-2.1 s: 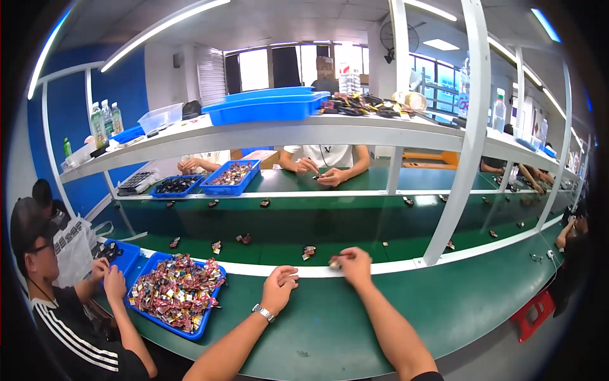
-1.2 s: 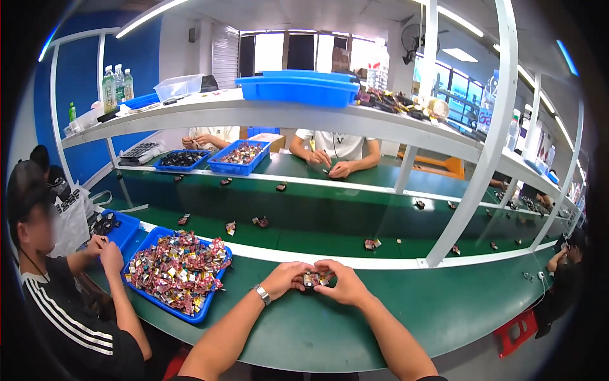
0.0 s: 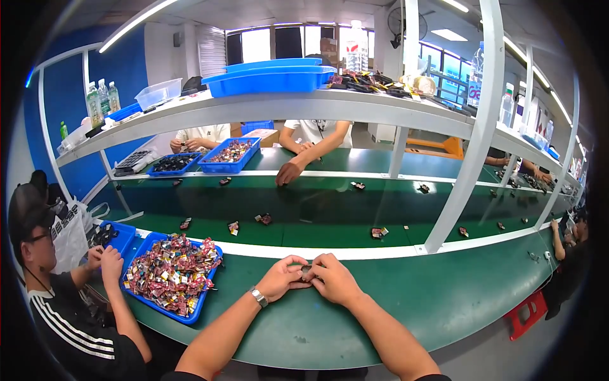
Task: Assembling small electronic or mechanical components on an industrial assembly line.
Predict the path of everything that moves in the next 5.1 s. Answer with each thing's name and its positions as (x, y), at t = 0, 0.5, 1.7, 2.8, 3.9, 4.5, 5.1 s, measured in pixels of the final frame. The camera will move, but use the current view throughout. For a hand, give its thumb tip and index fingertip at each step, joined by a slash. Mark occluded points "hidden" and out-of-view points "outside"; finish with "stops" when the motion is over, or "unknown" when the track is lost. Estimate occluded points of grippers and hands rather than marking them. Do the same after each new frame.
right hand: (313, 281)/(311, 277) (313, 278)/(311, 274) (307, 277)/(305, 272) (305, 276)/(303, 268) (304, 273)/(304, 266) stops

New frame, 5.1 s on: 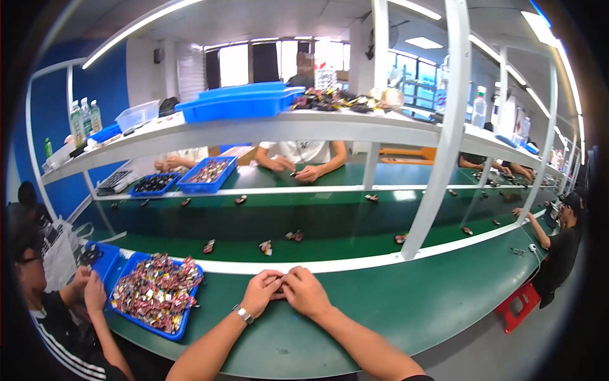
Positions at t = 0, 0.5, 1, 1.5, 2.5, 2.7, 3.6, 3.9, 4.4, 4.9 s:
small black module with red circuit board: (283, 284) (283, 284) (283, 286) (288, 287) (332, 233) (395, 238) stops
small black module with red circuit board: (295, 236) (295, 236) (295, 236) (295, 236) (295, 236) (263, 269) (269, 288) (275, 287) (277, 286) (279, 282)
right hand: (285, 286)/(285, 280) (287, 285)/(287, 279) (287, 284)/(287, 278) (286, 282)/(289, 276) (324, 243)/(334, 227) (309, 273)/(307, 249) (291, 294)/(290, 288) (291, 297)/(289, 293) (288, 295)/(288, 292) (287, 292)/(286, 288)

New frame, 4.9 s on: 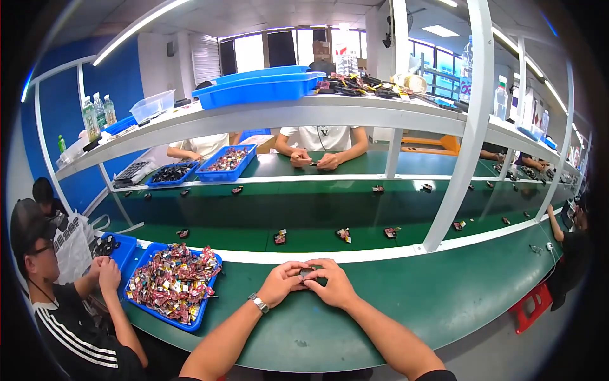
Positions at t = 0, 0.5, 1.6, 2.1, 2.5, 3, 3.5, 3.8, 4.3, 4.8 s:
small black module with red circuit board: (306, 275) (309, 277) (312, 275) (310, 274) (305, 273) (306, 276) (311, 275) (290, 244) (301, 240) (301, 240)
small black module with red circuit board: (344, 234) (344, 234) (344, 234) (344, 234) (344, 234) (344, 234) (344, 234) (395, 231) (400, 225) (386, 230)
small black module with red circuit board: (280, 237) (280, 237) (280, 237) (280, 237) (280, 237) (280, 237) (280, 237) (280, 237) (365, 228) (347, 290)
left hand: (302, 278)/(308, 266) (300, 275)/(308, 267) (300, 276)/(305, 265) (300, 273)/(307, 264) (301, 273)/(306, 264) (301, 274)/(307, 266) (293, 268)/(293, 263) (280, 240)/(279, 236) (325, 241)/(320, 226) (330, 299)/(333, 282)
right hand: (309, 282)/(308, 278) (308, 281)/(306, 277) (308, 280)/(306, 274) (310, 276)/(309, 269) (309, 277)/(308, 271) (308, 275)/(309, 271) (316, 274)/(316, 265) (382, 239)/(395, 227) (381, 233)/(390, 224) (366, 238)/(375, 223)

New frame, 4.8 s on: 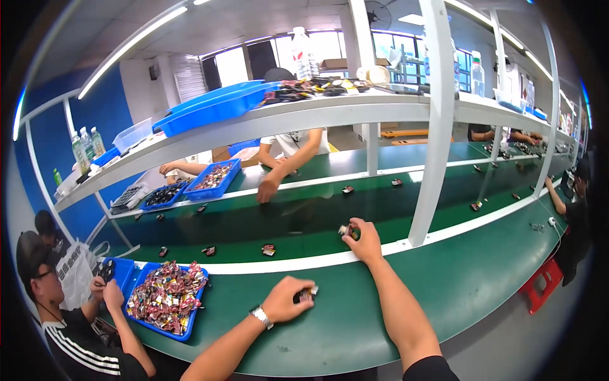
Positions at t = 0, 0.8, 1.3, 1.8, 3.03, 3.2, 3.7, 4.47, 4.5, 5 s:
small black module with red circuit board: (347, 231) (271, 280) (275, 279) (280, 281) (305, 274) (358, 256) (351, 265) (391, 252) stops
small black module with red circuit board: (306, 294) (294, 330) (294, 330) (294, 330) (294, 330) (294, 330) (294, 330) (294, 330) (294, 330) (299, 302)
left hand: (310, 304)/(312, 286) (285, 277)/(293, 269) (284, 279)/(289, 269) (284, 279)/(289, 271) (286, 286)/(289, 271) (285, 284)/(288, 273) (290, 285)/(295, 278) (291, 285)/(296, 279) (292, 284)/(297, 279) (295, 296)/(305, 286)
right hand: (346, 239)/(354, 222) (293, 285)/(293, 277) (297, 287)/(292, 279) (304, 274)/(306, 268) (314, 273)/(317, 266) (361, 255)/(368, 249) (356, 263)/(363, 255) (298, 320)/(294, 307) (297, 324)/(292, 311) (301, 308)/(301, 295)

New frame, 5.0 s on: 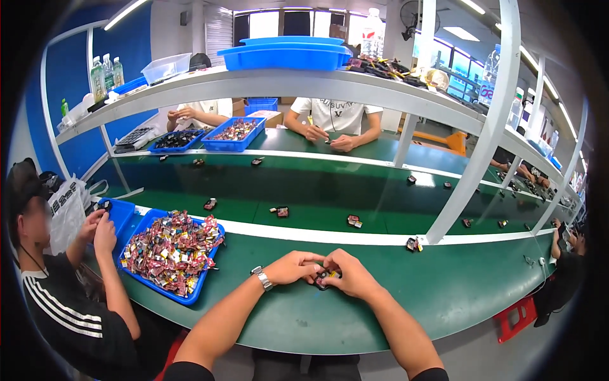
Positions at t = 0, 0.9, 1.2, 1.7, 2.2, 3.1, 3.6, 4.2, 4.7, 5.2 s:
small black module with red circuit board: (354, 221) (354, 221) (354, 221) (354, 221) (354, 221) (354, 221) (354, 221) (354, 221) (354, 221) (414, 218)
small black module with red circuit board: (325, 276) (325, 254) (325, 257) (328, 262) (328, 263) (327, 262) (333, 261) (336, 264) (321, 239) (306, 209)
left hand: (318, 269)/(327, 260) (317, 257)/(324, 244) (315, 252)/(322, 243) (317, 262)/(324, 249) (316, 264)/(325, 253) (313, 260)/(319, 252) (312, 257)/(318, 249) (315, 258)/(321, 252) (304, 229)/(307, 226) (292, 209)/(293, 206)
right hand: (323, 282)/(326, 269) (326, 259)/(330, 257) (331, 259)/(334, 252) (325, 266)/(324, 261) (324, 268)/(323, 264) (318, 267)/(316, 260) (321, 261)/(322, 254) (321, 260)/(324, 254) (365, 232)/(371, 217) (397, 232)/(406, 221)

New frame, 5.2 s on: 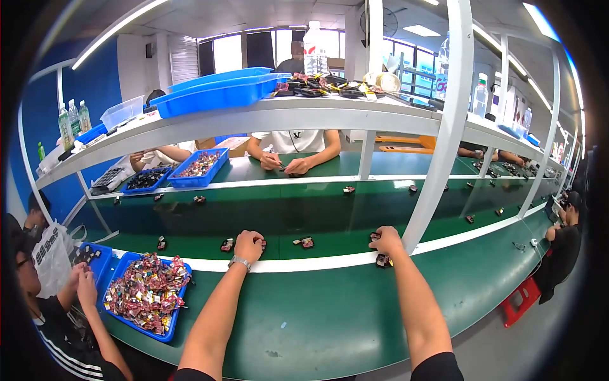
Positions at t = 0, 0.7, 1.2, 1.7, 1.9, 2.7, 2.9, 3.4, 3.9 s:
small black module with red circuit board: (375, 236) (302, 272) (314, 265) (329, 257) stops
small black module with red circuit board: (305, 243) (305, 243) (316, 241) (274, 290) (269, 293) (272, 289) stops
left hand: (257, 241)/(258, 238) (293, 270)/(297, 260) (257, 276)/(260, 272) (267, 276)/(277, 276) (269, 279)/(280, 277) (274, 285)/(279, 276) (275, 288)/(280, 277) (275, 287)/(281, 279) (271, 284)/(277, 278)
right hand: (369, 248)/(377, 235) (303, 277)/(310, 256) (322, 243)/(340, 234) (291, 292)/(284, 267) (282, 297)/(273, 279) (284, 291)/(282, 287) stops

